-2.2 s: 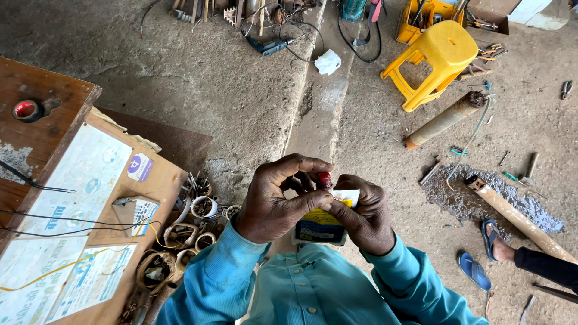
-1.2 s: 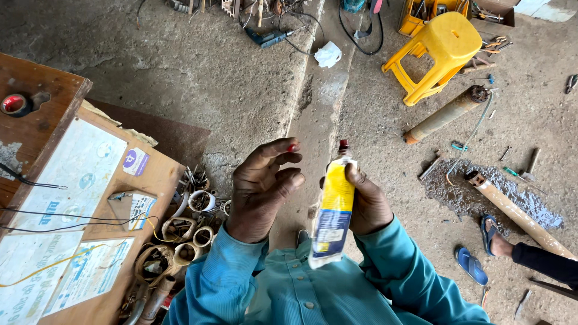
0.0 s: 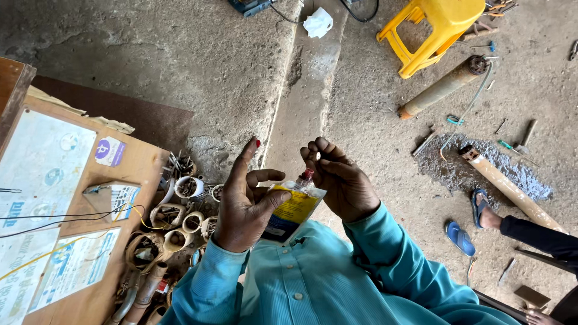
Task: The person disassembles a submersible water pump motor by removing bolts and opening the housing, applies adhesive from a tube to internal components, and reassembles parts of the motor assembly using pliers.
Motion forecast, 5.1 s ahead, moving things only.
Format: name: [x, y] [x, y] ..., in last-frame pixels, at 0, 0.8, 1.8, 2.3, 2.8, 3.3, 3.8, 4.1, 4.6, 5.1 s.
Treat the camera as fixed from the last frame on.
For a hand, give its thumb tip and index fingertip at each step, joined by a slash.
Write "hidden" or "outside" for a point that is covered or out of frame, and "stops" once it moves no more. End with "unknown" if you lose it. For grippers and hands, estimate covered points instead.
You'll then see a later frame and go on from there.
yellow and blue grease pouch: [290, 209] [293, 208] [296, 189] [223, 207] [77, 299] [61, 316] outside hidden hidden hidden
left hand: [287, 192]/[254, 141] [295, 180]/[268, 130] [289, 181]/[248, 128] [201, 210]/[126, 169] [47, 309]/outside outside outside outside [317, 147]/[315, 116] [368, 93]/[373, 76]
right hand: [326, 160]/[319, 143] [331, 162]/[327, 153] [325, 162]/[312, 151] [250, 174]/[235, 155] [122, 225]/[106, 214] [42, 276]/[43, 270] [263, 182]/[254, 174] [311, 208]/[305, 198] [375, 205]/[364, 200] [413, 181]/[401, 179]

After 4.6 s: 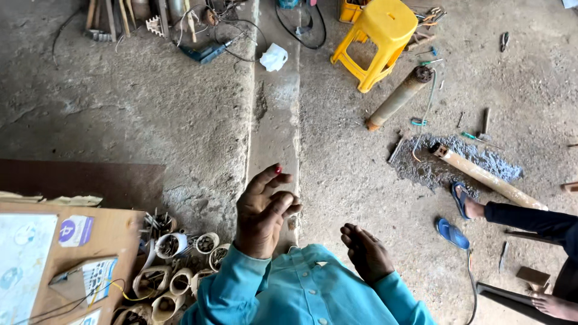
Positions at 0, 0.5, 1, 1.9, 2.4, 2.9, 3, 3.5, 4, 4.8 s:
left hand: [285, 198]/[277, 168] [324, 130]/[326, 114] [398, 104]/[401, 94] [505, 44]/[504, 39] [498, 24]/[492, 20] outside outside outside outside [487, 34]/[477, 42]
right hand: [358, 229]/[347, 226] [388, 197]/[376, 197] [435, 185]/[431, 180] [550, 120]/[547, 120] [557, 64]/[548, 66] outside outside/[577, 2] outside outside [446, 20]/[443, 25]

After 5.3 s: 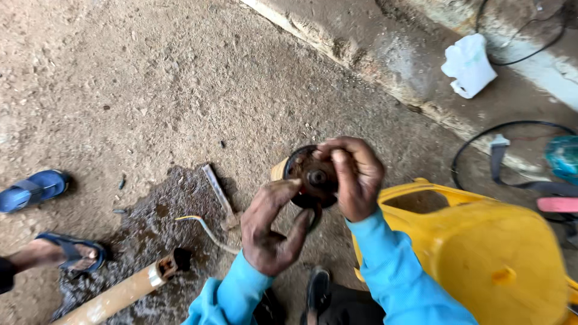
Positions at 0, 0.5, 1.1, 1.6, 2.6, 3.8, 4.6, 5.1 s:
rusty cylindrical pump motor with cable: [305, 173] [308, 149] [303, 171] [304, 167] [302, 152] [308, 148] [309, 143] [312, 159]
small metal pin: hidden hidden [323, 144] [330, 133] hidden hidden hidden hidden
left hand: [302, 212]/[295, 185] [298, 202]/[295, 185] [302, 217]/[315, 199] [310, 224]/[319, 198] [335, 224]/[316, 189] [329, 228]/[316, 193] [325, 222]/[301, 188] [315, 239]/[279, 217]
right hand: [341, 148]/[333, 142] [342, 141]/[334, 133] [337, 133]/[327, 125] [343, 131]/[333, 124] [347, 134]/[336, 125] [348, 131]/[337, 123] [346, 131]/[336, 122] [338, 174]/[334, 164]

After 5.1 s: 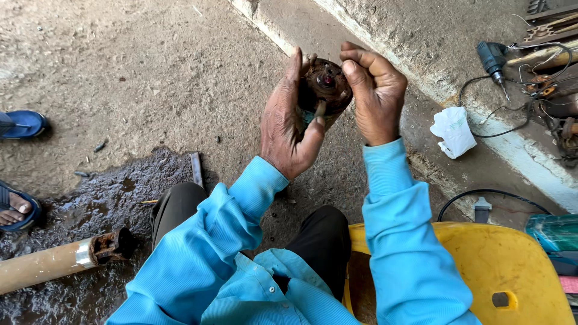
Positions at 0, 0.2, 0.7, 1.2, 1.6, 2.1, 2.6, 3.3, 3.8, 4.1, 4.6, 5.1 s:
rusty cylindrical pump motor with cable: [316, 101] [309, 103] [303, 100] [304, 99] [307, 101] [303, 101] [298, 109] stops
small metal pin: hidden [340, 74] [345, 76] [360, 89] [367, 106] [342, 87] [330, 76] [329, 78] [328, 78] [327, 78] [326, 79] [327, 83]
left hand: [314, 122]/[290, 54] [310, 125]/[287, 54] [307, 121]/[283, 54] [307, 122]/[286, 58] [309, 125]/[288, 60] [309, 125]/[284, 60] [310, 126]/[282, 62] [311, 124]/[283, 64] stops
right hand: [349, 63]/[346, 57] [345, 73]/[341, 65] [351, 77]/[344, 66] [365, 95]/[359, 83] [376, 108]/[375, 101] [350, 87]/[351, 81] [335, 76]/[336, 69] [337, 78]/[335, 69] [336, 79]/[335, 72] [335, 80]/[334, 69] [331, 80]/[334, 72] [331, 84]/[336, 69]

